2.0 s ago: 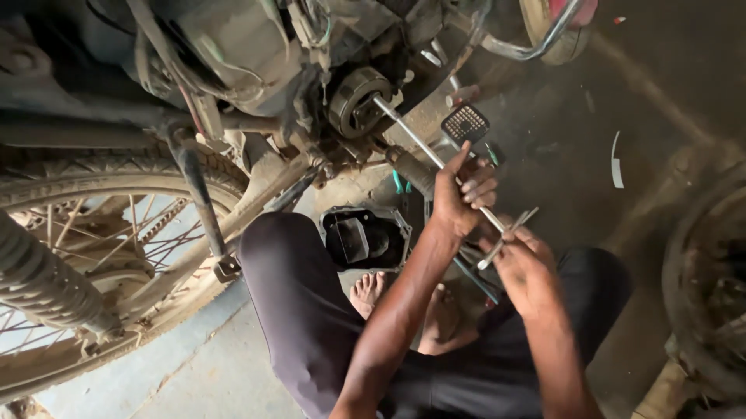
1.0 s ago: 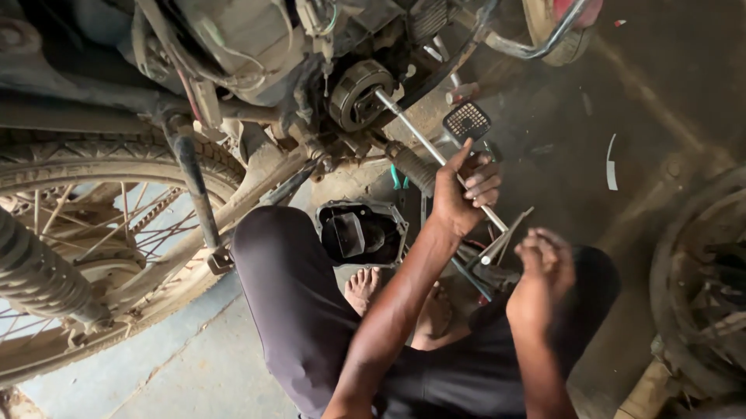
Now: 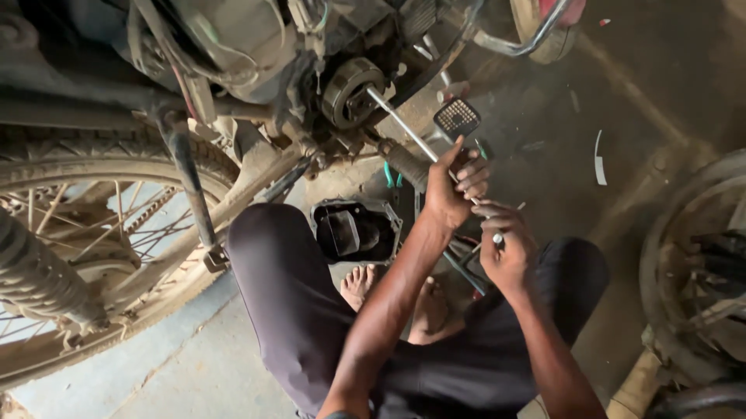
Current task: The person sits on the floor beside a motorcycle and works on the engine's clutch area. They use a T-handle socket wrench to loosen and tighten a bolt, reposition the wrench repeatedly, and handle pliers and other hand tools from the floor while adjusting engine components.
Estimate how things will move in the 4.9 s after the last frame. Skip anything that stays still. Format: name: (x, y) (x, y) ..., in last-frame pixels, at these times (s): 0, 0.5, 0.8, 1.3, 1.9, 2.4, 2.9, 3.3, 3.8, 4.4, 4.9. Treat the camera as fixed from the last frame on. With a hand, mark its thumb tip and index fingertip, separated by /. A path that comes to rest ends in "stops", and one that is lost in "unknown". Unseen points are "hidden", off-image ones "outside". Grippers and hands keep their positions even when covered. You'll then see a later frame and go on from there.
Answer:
T-handle socket wrench: (445, 170) (445, 172) (445, 169) (449, 168) (436, 181) (433, 182) (425, 187) (421, 191) (432, 184) (436, 185) (432, 190)
left hand: (457, 141)/(472, 158) (452, 137)/(468, 154) (449, 136)/(464, 152) (429, 134)/(459, 140) (403, 153)/(437, 159) (401, 155)/(435, 163) (403, 157)/(436, 171) (399, 157)/(427, 170) (419, 152)/(433, 166) (421, 149)/(432, 155) (422, 147)/(434, 157)
right hand: (487, 226)/(501, 210) (488, 228)/(502, 210) (518, 231)/(533, 222) (486, 221)/(495, 222) (483, 234)/(488, 224) (496, 231)/(491, 218) (483, 245)/(477, 233) (461, 243)/(463, 234) (485, 241)/(477, 221) (501, 251)/(512, 246) (480, 243)/(485, 230)

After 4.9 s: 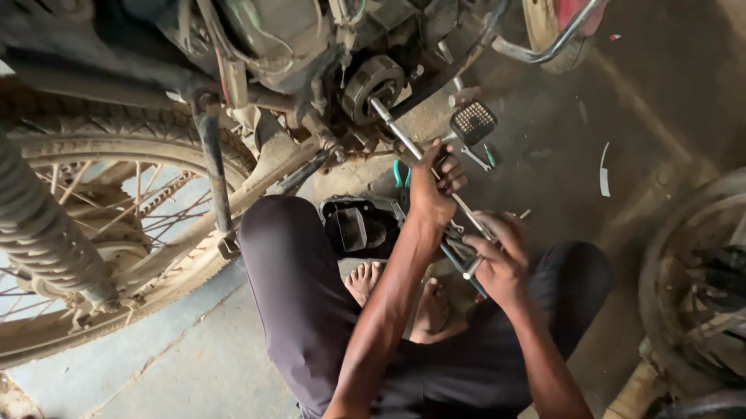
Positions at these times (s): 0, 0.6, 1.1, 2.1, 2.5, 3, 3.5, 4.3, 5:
left hand: (436, 140)/(448, 150) (433, 134)/(449, 142) (458, 149)/(469, 157) (444, 142)/(456, 155) (437, 142)/(451, 153) (435, 141)/(450, 152) (437, 140)/(450, 153) (448, 144)/(461, 156) (461, 154)/(479, 168)
right hand: (489, 237)/(495, 224) (493, 245)/(502, 232) (479, 236)/(470, 235) (517, 256)/(514, 240) (511, 256)/(514, 224) (523, 258)/(513, 252) (514, 242)/(505, 228) (527, 278)/(530, 266) (493, 271)/(515, 238)

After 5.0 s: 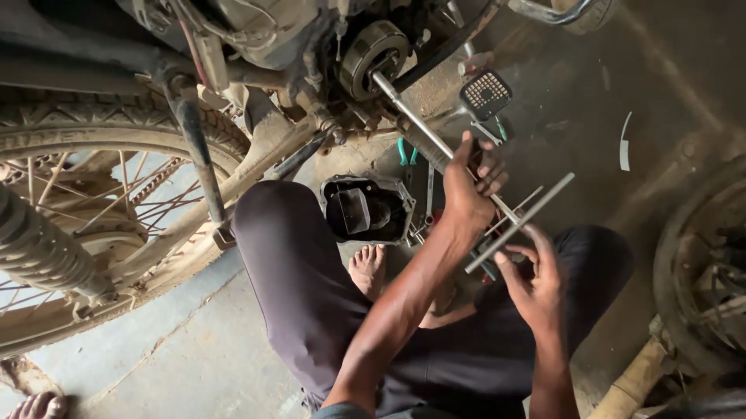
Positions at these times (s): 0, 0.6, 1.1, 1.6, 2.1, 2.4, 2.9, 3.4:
left hand: (468, 134)/(488, 149) (473, 139)/(492, 154) (475, 140)/(492, 151) (476, 138)/(491, 148) (475, 136)/(490, 145) (470, 132)/(486, 142) (470, 133)/(485, 139) (461, 129)/(477, 136)
right hand: (500, 258)/(524, 225) (520, 227)/(524, 214) (521, 226)/(520, 218) (512, 225)/(512, 217) (505, 232)/(510, 220) (537, 235)/(543, 218) (515, 225)/(519, 217) (512, 229)/(513, 217)

